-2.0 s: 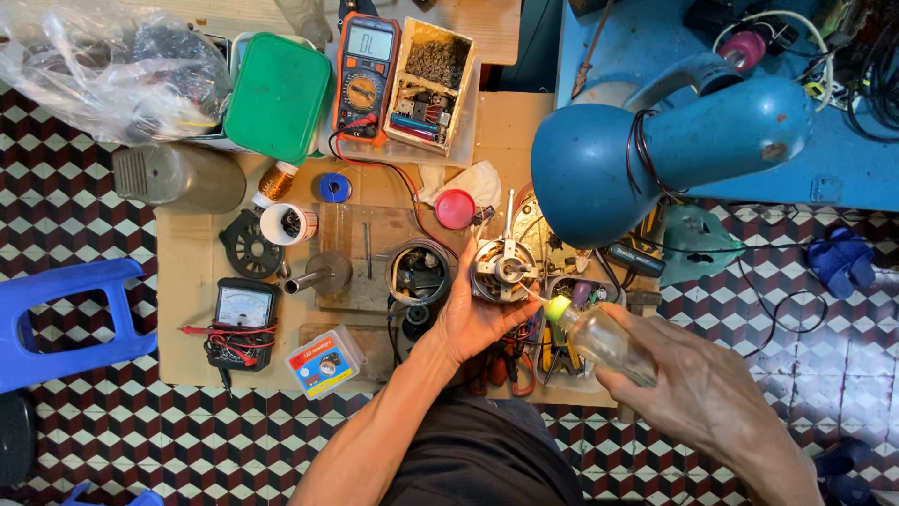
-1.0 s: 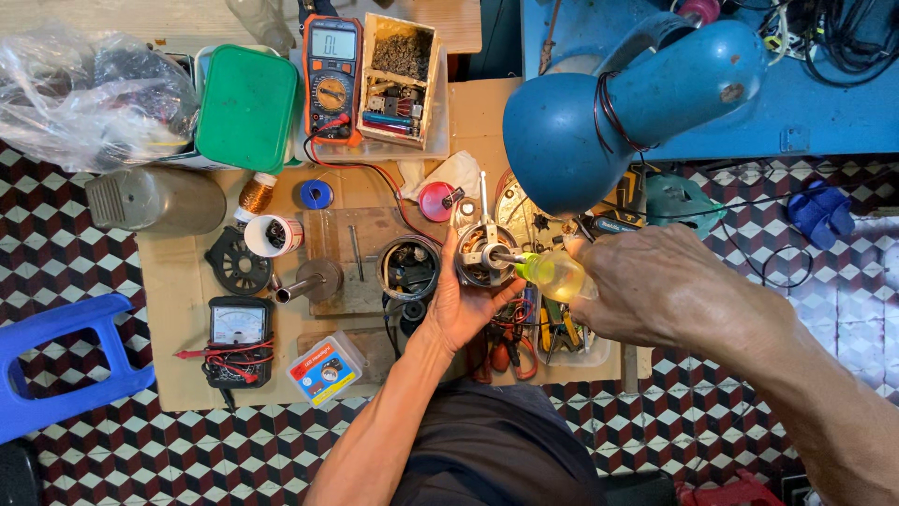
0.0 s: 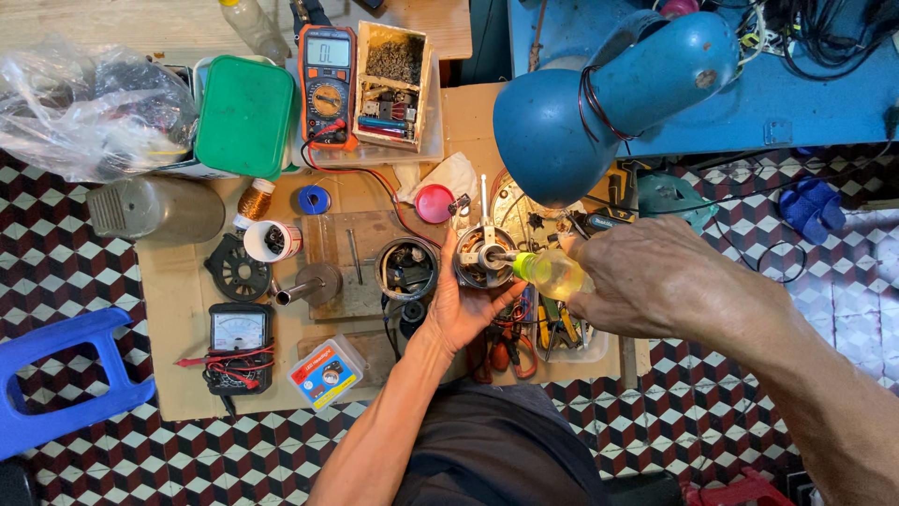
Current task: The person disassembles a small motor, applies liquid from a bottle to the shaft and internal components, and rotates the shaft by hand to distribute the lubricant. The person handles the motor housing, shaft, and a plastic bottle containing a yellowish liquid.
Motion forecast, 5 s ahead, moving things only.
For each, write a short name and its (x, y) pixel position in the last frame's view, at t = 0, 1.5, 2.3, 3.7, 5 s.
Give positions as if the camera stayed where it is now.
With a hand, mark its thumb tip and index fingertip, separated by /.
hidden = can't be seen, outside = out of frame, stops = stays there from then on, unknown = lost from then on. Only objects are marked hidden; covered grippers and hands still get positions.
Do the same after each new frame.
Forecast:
small metal electric motor: (485, 257) (475, 241) (511, 284) (506, 281) (519, 278)
clear plastic oil bottle with green cap: (555, 274) (730, 92) stops
left hand: (448, 231)/(500, 238) (437, 219)/(477, 218) (485, 247)/(523, 261) (479, 251)/(515, 256) (493, 255)/(521, 272)
right hand: (578, 294)/(602, 274) (682, 99)/(738, 68) (553, 303)/(561, 288) (564, 285)/(584, 287) (592, 286)/(601, 298)

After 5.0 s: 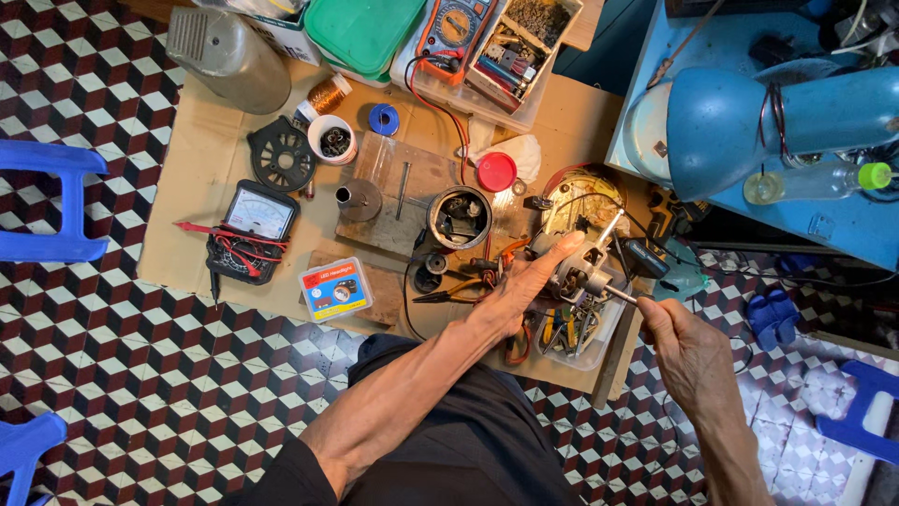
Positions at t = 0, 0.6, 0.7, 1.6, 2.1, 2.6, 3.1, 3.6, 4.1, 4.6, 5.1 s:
small metal electric motor: (576, 275) (566, 280) (566, 280) (561, 281) (566, 271) (557, 273) (584, 357) (641, 418) outside (690, 437) (734, 400)
left hand: (570, 243)/(574, 272) (560, 251)/(557, 261) (559, 254)/(554, 263) (548, 246)/(571, 269) (540, 235)/(568, 255) (537, 236)/(563, 256) (574, 311)/(585, 331) (666, 435)/(620, 377) outside/(673, 462) (692, 407)/(691, 404) (723, 359)/(751, 375)
right hand: (646, 305)/(643, 320) (637, 316)/(637, 332) (649, 306)/(634, 351) (604, 317)/(624, 342) (592, 296)/(624, 316) (598, 303)/(617, 326) (649, 429)/(651, 428) (729, 492)/(666, 494) (780, 467)/(746, 417) (832, 440)/(768, 411) (823, 405)/(800, 349)

